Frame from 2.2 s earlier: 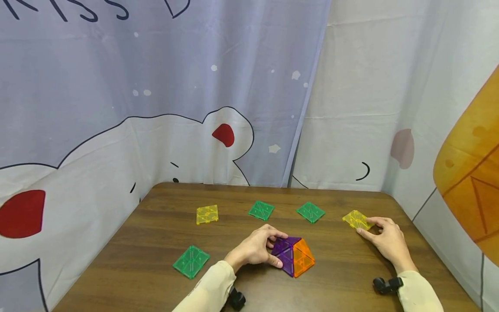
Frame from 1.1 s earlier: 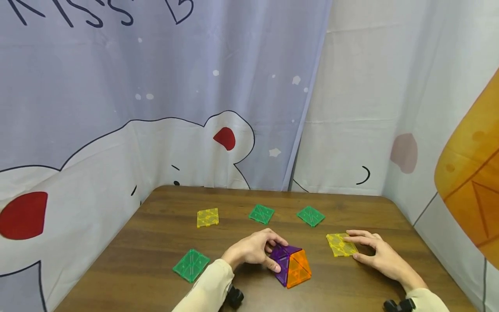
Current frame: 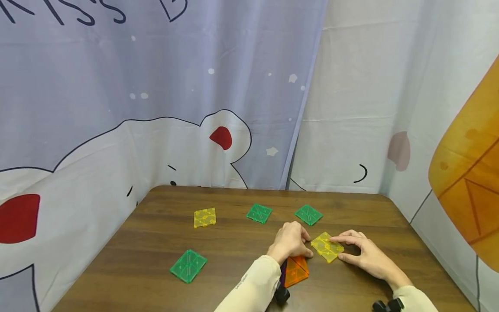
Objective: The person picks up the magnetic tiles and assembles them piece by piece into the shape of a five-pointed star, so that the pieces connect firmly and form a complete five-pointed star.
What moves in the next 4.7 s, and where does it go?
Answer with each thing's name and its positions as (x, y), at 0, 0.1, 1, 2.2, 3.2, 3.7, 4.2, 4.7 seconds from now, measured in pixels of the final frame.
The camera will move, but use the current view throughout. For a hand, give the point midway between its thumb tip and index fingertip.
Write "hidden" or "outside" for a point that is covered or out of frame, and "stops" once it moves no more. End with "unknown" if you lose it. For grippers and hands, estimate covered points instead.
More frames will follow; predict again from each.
yellow magnetic tile pair: (327, 247) (326, 247) (325, 248) (325, 247) (308, 257) stops
left hand: (308, 246) (308, 246) (308, 246) (287, 249) (282, 256) stops
right hand: (331, 245) (331, 245) (331, 244) (332, 242) (318, 248) (317, 249) (318, 249) (324, 231)

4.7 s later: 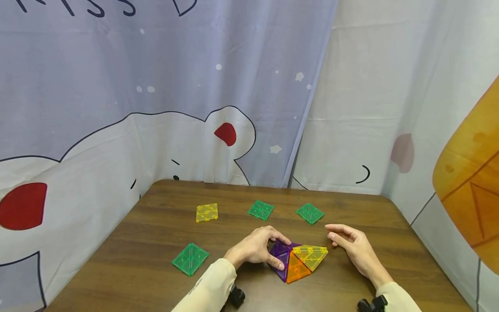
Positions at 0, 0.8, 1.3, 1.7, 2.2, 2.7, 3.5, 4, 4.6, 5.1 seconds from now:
green magnetic tile pair: (310, 213) (310, 213) (309, 214) (310, 218) (308, 223) (302, 226) (300, 229) stops
left hand: (284, 254) (283, 253) (283, 252) (282, 252) (283, 238) (288, 229) (290, 228) (290, 226) (290, 221) (287, 219)
right hand: (326, 229) (319, 212) (311, 220) (312, 227) (315, 226) (310, 227) (307, 226) (309, 223) stops

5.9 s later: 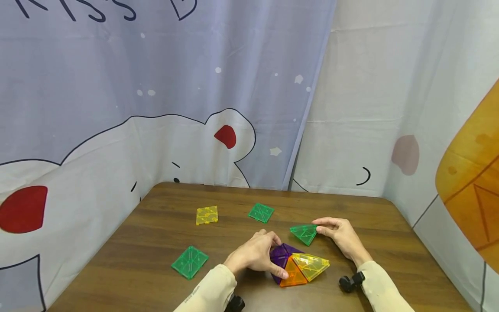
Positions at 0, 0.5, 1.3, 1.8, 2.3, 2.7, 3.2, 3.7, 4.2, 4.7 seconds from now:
purple and orange tile pyramid: (286, 264) (285, 260) (284, 255) stops
green magnetic tile pair: (261, 212) (261, 212) (261, 212) (261, 212) (261, 212) (263, 212) (282, 216) (290, 222) (298, 227) (297, 226)
left hand: (280, 257) (277, 254) (277, 247) (277, 246) (270, 226) (262, 217) (277, 225) (278, 227) (285, 228) (284, 225)
right hand: (311, 224) (312, 224) (310, 229) (310, 230) (311, 221) (313, 217) (313, 213) (308, 217) (304, 220) (303, 222)

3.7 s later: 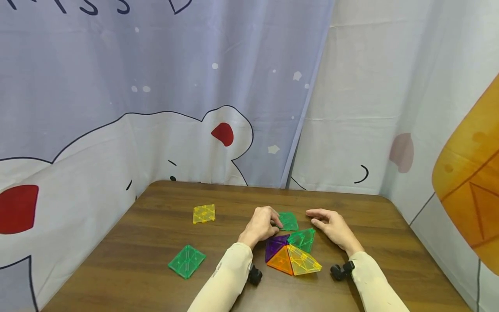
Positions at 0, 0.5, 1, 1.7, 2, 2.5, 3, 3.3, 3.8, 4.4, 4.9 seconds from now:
purple and orange tile pyramid: (281, 254) (281, 254) (281, 254) (281, 254) (281, 254) (281, 254) (281, 254) (281, 254) (281, 254) (292, 246) (293, 245)
yellow magnetic tile pair: (302, 262) (302, 262) (302, 262) (302, 262) (302, 262) (302, 262) (302, 262) (302, 262) (303, 258) (311, 240) (310, 236)
green magnetic tile pair: (303, 240) (303, 240) (303, 240) (303, 240) (303, 240) (303, 240) (303, 240) (303, 240) (301, 237) (294, 222) (292, 220)
green magnetic tile pair: (288, 221) (296, 225) (295, 225) (293, 220) (293, 222) (291, 223) (287, 223) (287, 223) (284, 222) (270, 225) (276, 231)
left hand: (276, 226) (283, 227) (282, 224) (280, 213) (279, 216) (276, 215) (273, 215) (272, 216) (269, 215) (257, 215) (264, 220)
right hand: (306, 215) (302, 218) (301, 221) (301, 215) (302, 215) (302, 215) (321, 233) (314, 250) (312, 256) (317, 229) (316, 225)

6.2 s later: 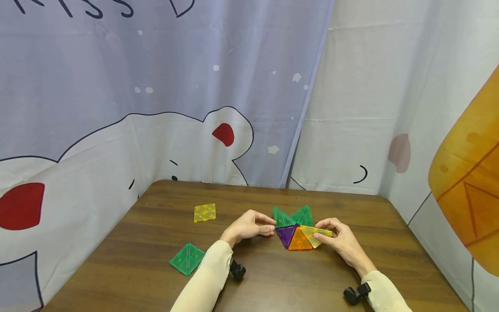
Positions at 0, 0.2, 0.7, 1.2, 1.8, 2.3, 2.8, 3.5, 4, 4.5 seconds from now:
green magnetic tile pair: (283, 218) (287, 214) (290, 211) stops
yellow magnetic tile pair: (205, 212) (205, 212) (205, 212) (210, 209) (234, 216) (244, 226) (248, 231) (248, 237) (250, 241) (253, 239)
left hand: (271, 225) (274, 224) (261, 211) (213, 215) (233, 222) (240, 229) (242, 231) (238, 239) (239, 238) (241, 236)
right hand: (313, 230) (313, 230) (312, 231) (314, 224) (315, 216) (304, 206) (264, 218) (256, 240) (256, 239) (260, 232)

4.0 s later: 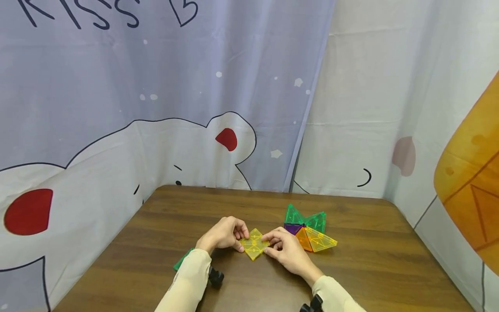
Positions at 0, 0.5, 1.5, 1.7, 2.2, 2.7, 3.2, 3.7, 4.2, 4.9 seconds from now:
purple and orange tile pyramid: (299, 235) (299, 235) (299, 235) (299, 235) (299, 235) (299, 235) (297, 234) (289, 241) stops
green magnetic tile pair: (317, 222) (317, 222) (317, 222) (317, 222) (317, 222) (317, 222) (316, 221) (301, 222) stops
green magnetic tile pair: (294, 216) (294, 216) (294, 216) (294, 216) (294, 216) (294, 216) (293, 214) (280, 216) (281, 221) (279, 221)
yellow magnetic tile pair: (254, 244) (256, 243) (263, 228) (264, 226) (265, 225) (265, 223) (266, 225) (273, 227) (270, 223) (273, 238)
left hand: (242, 242) (245, 240) (250, 222) (251, 222) (252, 220) (251, 219) (252, 220) (258, 221) (255, 219) (259, 234)
right hand: (260, 243) (264, 236) (273, 227) (274, 226) (274, 225) (315, 197) (322, 217) (309, 221) stops

